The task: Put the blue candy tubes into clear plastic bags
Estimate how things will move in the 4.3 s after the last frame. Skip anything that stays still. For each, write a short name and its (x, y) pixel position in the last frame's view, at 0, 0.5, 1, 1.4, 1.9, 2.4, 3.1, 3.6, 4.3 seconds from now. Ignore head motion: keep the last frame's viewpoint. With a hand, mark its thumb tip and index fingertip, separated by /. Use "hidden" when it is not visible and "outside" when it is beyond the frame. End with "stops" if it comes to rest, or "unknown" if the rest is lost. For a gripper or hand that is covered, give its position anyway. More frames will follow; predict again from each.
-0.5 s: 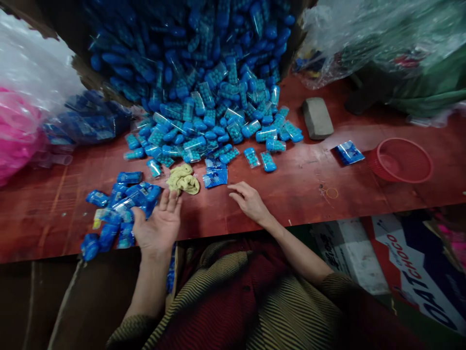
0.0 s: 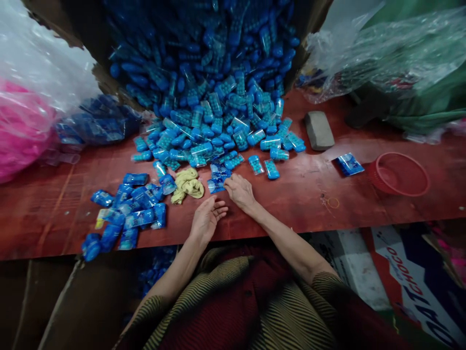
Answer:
blue candy tube in printed sleeve: (167, 183) (162, 202) (158, 219) stops
blue printed plastic sleeve: (218, 181) (218, 181) (218, 181) (218, 181) (218, 181) (214, 179) (218, 190) (217, 195) (221, 197)
left hand: (216, 197)/(217, 198) (177, 183)/(177, 176) (156, 191)/(153, 183) (162, 169)/(154, 162) (202, 188)/(203, 182) (216, 194)/(214, 191) (222, 195)/(219, 194) (222, 195)/(220, 197) (225, 193)/(225, 197)
right hand: (225, 185)/(224, 187) (217, 189)/(217, 181) (220, 185)/(221, 186) (224, 184)/(224, 180) (221, 185)/(223, 183) (221, 181)/(220, 184) (224, 194)/(226, 198) (222, 195)/(224, 199) (228, 190)/(232, 202)

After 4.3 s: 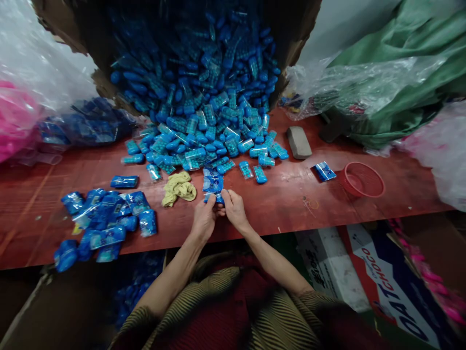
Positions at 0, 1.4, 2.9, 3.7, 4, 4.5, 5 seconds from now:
blue printed plastic sleeve: (214, 198) (217, 207) (217, 204) (210, 205) (209, 204) (209, 203) (205, 199)
blue candy tube: (246, 170) (246, 170) (235, 197) (230, 204) (228, 205) (224, 209) (219, 210)
left hand: (219, 194)/(218, 199) (215, 204)/(217, 210) (211, 205)/(212, 206) (209, 204)/(206, 206) (207, 203)/(204, 206) (209, 202)/(205, 204) (216, 202)/(213, 202)
right hand: (222, 192)/(224, 204) (220, 196)/(218, 191) (236, 195)/(234, 184) (233, 208)/(230, 193) (231, 210)/(232, 196) (225, 217)/(225, 206) (222, 217)/(225, 210)

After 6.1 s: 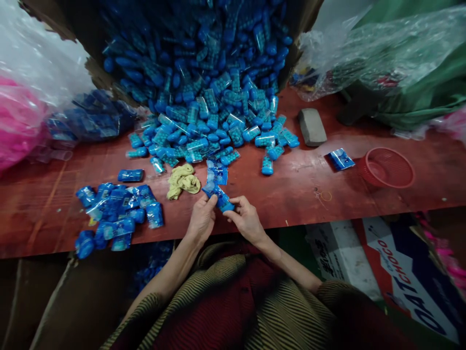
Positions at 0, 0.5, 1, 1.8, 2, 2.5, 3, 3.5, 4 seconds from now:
blue printed plastic sleeve: (213, 193) (213, 196) (215, 199) (217, 197) (217, 196) (220, 204) (221, 204) stops
left hand: (219, 193)/(218, 193) (220, 193)/(217, 196) (224, 200)/(227, 196) (227, 198)/(225, 199) (226, 199)/(224, 195) (227, 200)/(229, 201) (231, 207)/(233, 203) (235, 206)/(237, 201) (236, 206)/(239, 201)
right hand: (225, 210)/(230, 202) (223, 211)/(228, 200) (227, 213)/(229, 193) (230, 205)/(230, 198) (229, 210)/(231, 197) (230, 215)/(227, 189) (231, 222)/(227, 187) (233, 218)/(228, 187) (234, 216)/(229, 187)

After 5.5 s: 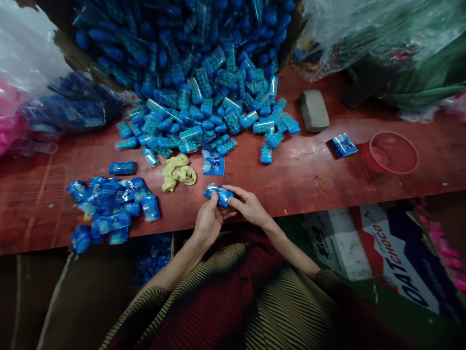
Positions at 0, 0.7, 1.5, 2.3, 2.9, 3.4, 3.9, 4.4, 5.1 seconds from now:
blue printed plastic sleeve: (217, 194) (216, 190) (218, 190) (217, 195) (218, 190) (219, 190) (220, 190) (217, 189) (209, 184)
blue candy tube: (221, 196) (221, 192) (221, 192) (221, 197) (224, 189) (224, 190) (226, 191) (228, 191) (230, 189)
left hand: (218, 189)/(226, 195) (223, 191)/(217, 188) (207, 182)/(206, 188) (205, 182)/(201, 192) (215, 185)/(208, 190) (212, 185)/(208, 192) (213, 184)/(209, 191) (210, 182)/(206, 191) (204, 174)/(201, 182)
right hand: (227, 200)/(220, 187) (227, 199)/(226, 186) (225, 196)/(228, 183) (223, 202)/(225, 188) (229, 194)/(231, 180) (231, 196)/(227, 191) (227, 200)/(228, 195) (230, 197)/(229, 184) (234, 196)/(237, 187)

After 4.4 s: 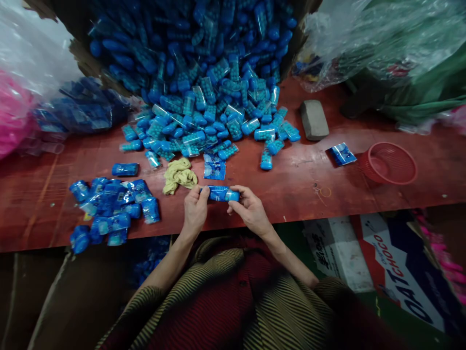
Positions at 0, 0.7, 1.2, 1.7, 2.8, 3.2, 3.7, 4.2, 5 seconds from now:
blue printed plastic sleeve: (218, 193) (210, 188) (217, 192) (223, 191) (220, 191) (212, 193) (214, 193) (213, 195) (210, 193)
blue candy tube: (228, 195) (230, 193) (236, 185) (236, 185) (236, 185) (235, 186) (236, 196) (235, 199) (231, 199)
left hand: (211, 186)/(207, 195) (205, 178)/(202, 186) (210, 183)/(208, 190) (217, 189)/(213, 193) (217, 192)/(218, 191) (205, 188)/(211, 191) (207, 189)/(212, 191) (209, 193)/(214, 195) (206, 191)/(208, 192)
right hand: (230, 202)/(229, 189) (234, 201)/(237, 192) (226, 200)/(225, 195) (229, 196)/(234, 206) (221, 206)/(220, 200) (233, 192)/(230, 179) (237, 200)/(231, 190) (235, 204)/(229, 195) (232, 205)/(226, 193)

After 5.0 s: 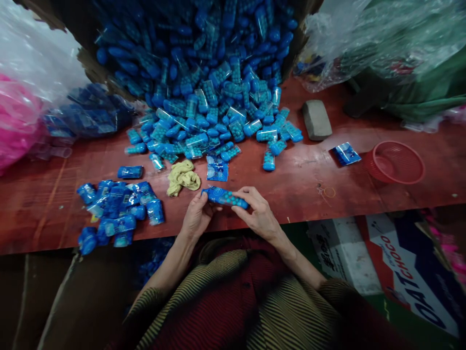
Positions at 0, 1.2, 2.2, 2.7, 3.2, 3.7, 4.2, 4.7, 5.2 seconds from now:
blue printed plastic sleeve: (213, 194) (221, 194) (221, 194) (221, 193) (220, 193) (219, 196) (220, 196) (222, 201) (224, 202)
left hand: (209, 193)/(212, 194) (219, 190)/(217, 190) (223, 192)/(218, 190) (225, 193)/(224, 187) (226, 193)/(224, 193) (229, 196)/(225, 192) (228, 193)/(224, 197) (228, 195)/(226, 201) (232, 195)/(229, 199)
right hand: (235, 206)/(230, 194) (237, 202)/(235, 191) (239, 199)/(237, 193) (237, 201)/(237, 195) (238, 198)/(239, 195) (236, 202)/(239, 199) (234, 202)/(236, 198) (234, 205)/(234, 191) (234, 212)/(231, 186)

